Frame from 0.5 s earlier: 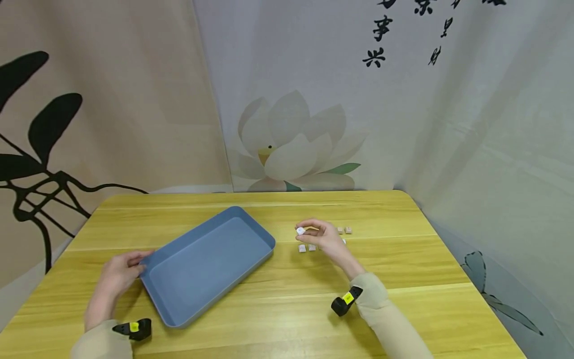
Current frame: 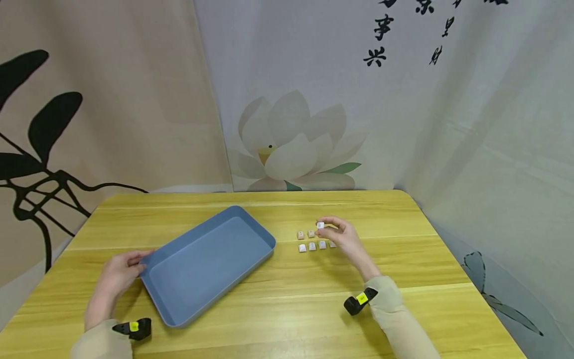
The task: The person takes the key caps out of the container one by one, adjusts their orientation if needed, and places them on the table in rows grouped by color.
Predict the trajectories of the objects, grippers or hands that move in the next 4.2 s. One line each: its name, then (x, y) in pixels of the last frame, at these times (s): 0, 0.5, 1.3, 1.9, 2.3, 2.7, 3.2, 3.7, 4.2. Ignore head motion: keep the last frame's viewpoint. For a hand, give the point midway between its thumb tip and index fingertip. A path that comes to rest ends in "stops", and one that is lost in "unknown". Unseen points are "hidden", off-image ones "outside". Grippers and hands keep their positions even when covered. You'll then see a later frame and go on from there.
white key cap: (320, 225) (343, 228) (359, 236) (343, 236) (345, 237) (346, 241) (352, 236) (351, 250) (341, 261)
right hand: (312, 226) (334, 226) (351, 235) (343, 236) (341, 238) (341, 241) (345, 236) (347, 238) (342, 256)

